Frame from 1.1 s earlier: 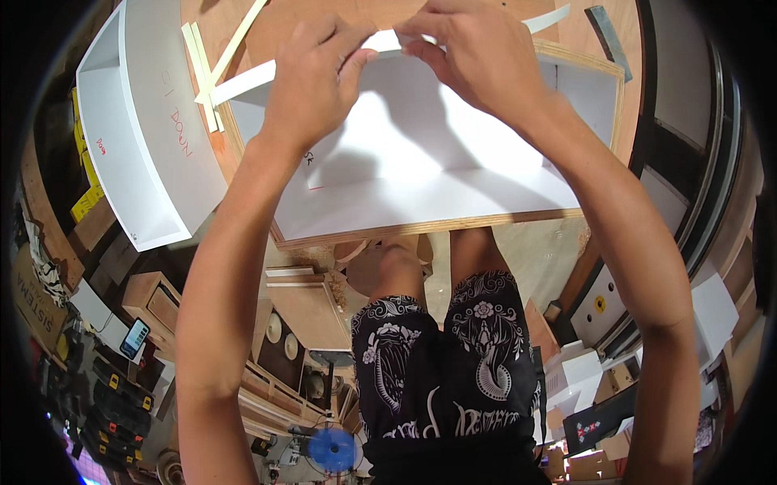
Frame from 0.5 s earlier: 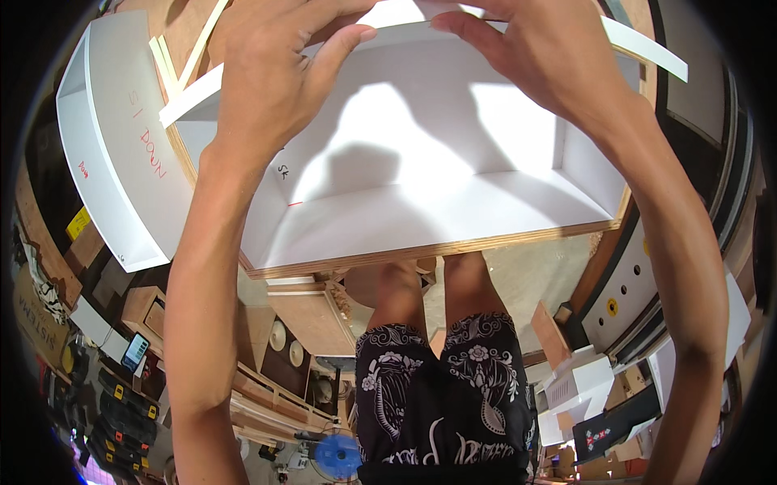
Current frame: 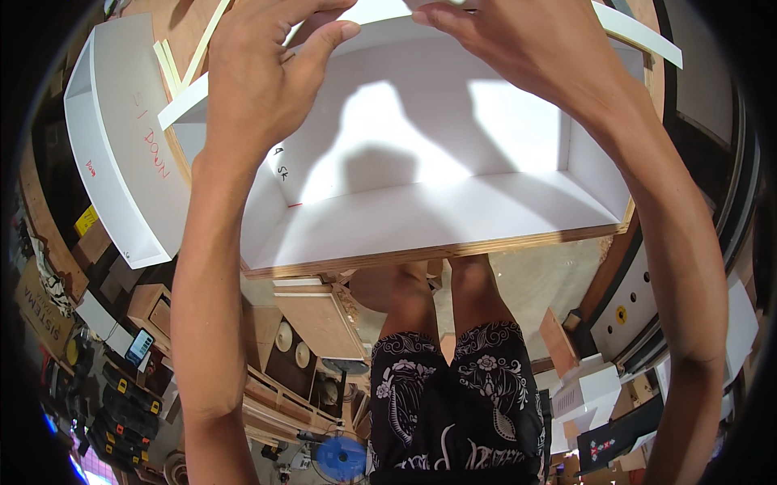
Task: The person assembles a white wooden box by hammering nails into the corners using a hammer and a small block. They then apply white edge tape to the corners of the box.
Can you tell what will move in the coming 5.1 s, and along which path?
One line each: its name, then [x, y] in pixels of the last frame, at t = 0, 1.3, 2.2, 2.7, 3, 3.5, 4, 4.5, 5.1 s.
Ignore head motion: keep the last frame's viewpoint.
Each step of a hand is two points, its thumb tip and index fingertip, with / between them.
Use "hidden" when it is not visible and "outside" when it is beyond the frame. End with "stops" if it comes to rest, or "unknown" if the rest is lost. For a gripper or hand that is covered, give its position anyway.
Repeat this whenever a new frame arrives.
white edge tape strip: [382, 10] [422, 12] [447, 10] [453, 9] [455, 7] [462, 6] [508, 1] [545, 3] [542, 5]
left hand: [340, 31]/[342, 5] [433, 20]/[433, 4] [513, 26]/[516, 5] [504, 20]/outside [554, 33]/[558, 12] [569, 29]/[570, 9] [601, 38]/[601, 16] [622, 46]/[617, 24] [626, 48]/[620, 26]
right hand: outside [519, 14]/[512, 11] [583, 29]/[580, 29] [580, 27]/[576, 19] [616, 41]/[612, 40] [615, 38]/[613, 39] [644, 48]/[635, 36] [668, 57]/[661, 46] [657, 50]/[647, 39]

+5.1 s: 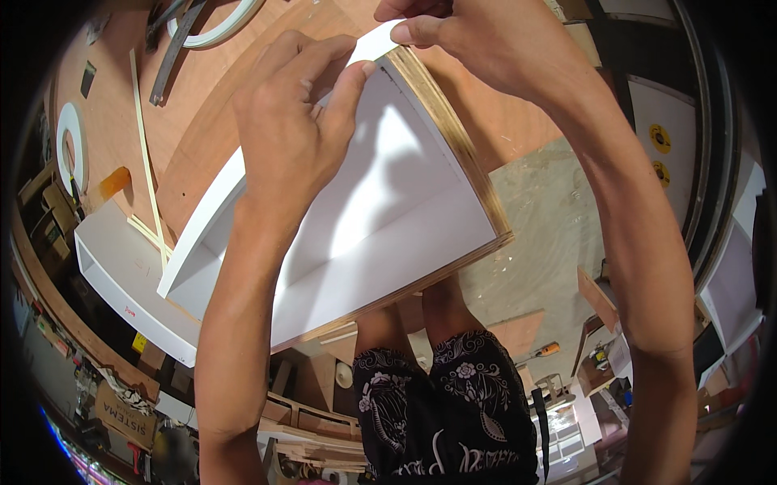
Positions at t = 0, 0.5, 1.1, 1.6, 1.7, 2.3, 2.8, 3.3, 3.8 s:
white edge tape strip: [237, 167] [235, 181] [248, 174] [258, 194] [262, 198] [263, 192] [266, 193] [262, 203] [231, 219]
left hand: [365, 66]/[348, 45] [386, 47]/[377, 48] [405, 51]/[399, 58] [451, 49]/[419, 58] [461, 36]/[408, 63] [349, 52]/[310, 72] [177, 234]/[178, 233] [172, 232]/[169, 233] [167, 235]/[162, 232]
right hand: [403, 22]/[392, 16] [402, 53]/[412, 51] [440, 74]/[432, 56] [486, 58]/[475, 49] [480, 51]/[456, 56] [449, 15]/[468, 46] [456, 13]/[475, 54] [435, 24]/[479, 58] [256, 151]/[230, 116]

